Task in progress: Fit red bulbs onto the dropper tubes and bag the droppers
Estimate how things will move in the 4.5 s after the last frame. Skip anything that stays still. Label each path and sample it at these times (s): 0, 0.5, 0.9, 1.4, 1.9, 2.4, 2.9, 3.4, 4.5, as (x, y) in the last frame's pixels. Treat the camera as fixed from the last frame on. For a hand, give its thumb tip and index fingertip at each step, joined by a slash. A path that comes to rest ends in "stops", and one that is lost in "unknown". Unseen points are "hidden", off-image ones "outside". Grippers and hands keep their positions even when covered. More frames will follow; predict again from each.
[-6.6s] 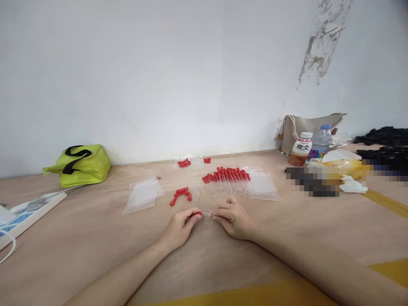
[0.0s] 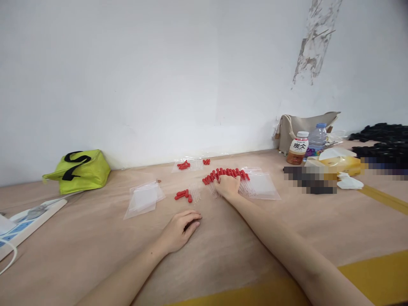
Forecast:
red rubber bulb: hidden hidden hidden (185, 199) (198, 212) (198, 211) (203, 219) (203, 226) (233, 173)
clear dropper tube: hidden hidden hidden (201, 182) (212, 209) (211, 212) (213, 218) (212, 223) hidden
left hand: (198, 222)/(205, 219) (197, 218)/(201, 216) (190, 203)/(194, 201) (188, 203)/(191, 196) (202, 214)/(204, 214) (202, 214)/(205, 212) (205, 219)/(208, 222) (207, 227)/(209, 230) (197, 218)/(200, 210)
right hand: (217, 180)/(219, 184) (207, 185)/(209, 188) (198, 188)/(202, 187) (202, 185)/(204, 187) (223, 213)/(215, 211) (220, 216)/(215, 216) (220, 219)/(216, 221) (218, 222)/(217, 226) (231, 177)/(234, 183)

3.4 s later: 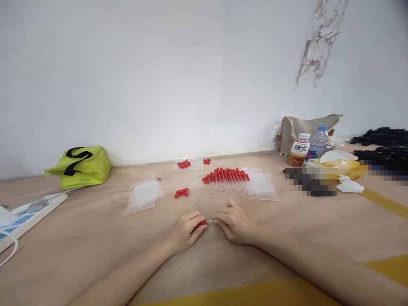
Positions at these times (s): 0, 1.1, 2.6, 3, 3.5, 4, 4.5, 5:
red rubber bulb: (202, 224) (233, 173) hidden hidden hidden hidden hidden hidden
red rubber bulb: (178, 196) (178, 196) (179, 194) (195, 213) (198, 209) (199, 211) (201, 219) (198, 215)
clear dropper tube: hidden hidden hidden (218, 196) (210, 208) (209, 213) (211, 217) (206, 214)
left hand: (206, 225)/(207, 228) (196, 216)/(199, 208) (181, 198)/(184, 194) (195, 217)/(199, 211) (199, 210)/(202, 212) (201, 213)/(203, 216) (205, 219)/(206, 225) (199, 217)/(204, 215)
right hand: (217, 220)/(216, 224) (231, 176)/(234, 183) (207, 189)/(206, 184) (226, 200)/(220, 198) (219, 210)/(214, 210) (216, 215)/(213, 217) (217, 216)/(216, 219) (213, 216)/(214, 218)

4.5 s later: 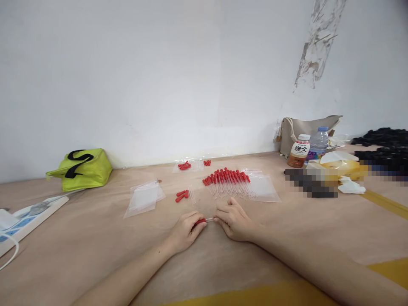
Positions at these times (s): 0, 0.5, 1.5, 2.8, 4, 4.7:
red rubber bulb: (201, 221) (198, 217) (214, 178) hidden hidden hidden
red rubber bulb: (179, 199) (179, 199) (179, 199) (178, 209) (197, 210) (198, 221)
clear dropper tube: hidden hidden hidden hidden (210, 209) (210, 218)
left hand: (205, 221)/(206, 227) (199, 219)/(204, 217) (195, 215)/(196, 217) (184, 209)/(185, 208) (199, 212)/(204, 214) (203, 220)/(204, 226)
right hand: (217, 218)/(216, 221) (213, 218)/(214, 220) (214, 183)/(217, 188) unknown

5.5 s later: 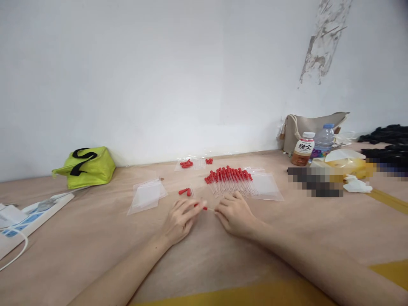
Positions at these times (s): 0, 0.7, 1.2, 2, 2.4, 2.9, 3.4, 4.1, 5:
red rubber bulb: (201, 207) (219, 175) hidden hidden hidden hidden hidden hidden hidden
red rubber bulb: (183, 191) (183, 191) (182, 191) (178, 187) (193, 201) (199, 209) (199, 208) (201, 218) (206, 174)
clear dropper tube: hidden hidden hidden (209, 182) (222, 194) (212, 208) (211, 210) (211, 217) (210, 182)
left hand: (196, 214)/(204, 203) (183, 203)/(181, 191) (183, 191)/(184, 183) (178, 189)/(181, 185) (194, 204)/(196, 201) (202, 213)/(203, 212) (201, 209)/(204, 210) (206, 218)/(207, 222) (189, 206)/(187, 194)
right hand: (218, 210)/(219, 213) (218, 178)/(221, 183) (194, 192)/(197, 190) (211, 187)/(209, 188) (228, 199)/(226, 200) (222, 211)/(219, 212) (220, 213)/(219, 216) (218, 215)/(220, 220) (211, 182)/(211, 180)

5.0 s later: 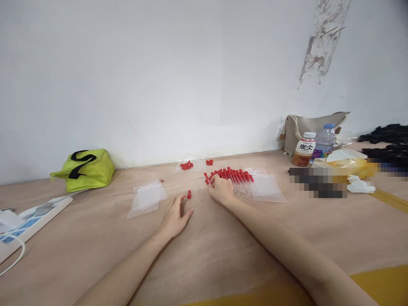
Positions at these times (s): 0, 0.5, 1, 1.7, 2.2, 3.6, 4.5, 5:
red rubber bulb: (189, 195) (189, 195) (187, 191) (198, 203) (202, 208) (197, 204) (202, 189) (204, 182)
clear dropper tube: (198, 196) (198, 196) (199, 195) (218, 193) (214, 207) (208, 207) (208, 197) (208, 192)
left hand: (190, 209)/(187, 196) (191, 209)/(189, 199) (192, 192)/(190, 190) (199, 203)/(202, 202) (204, 211)/(207, 208) (201, 205)/(202, 198) unknown
right hand: (212, 184)/(212, 182) (212, 186)/(213, 187) (201, 190)/(204, 189) (222, 194)/(218, 193) (223, 210)/(219, 210) (213, 207)/(214, 213) (231, 207)/(229, 204) (232, 217)/(225, 207)

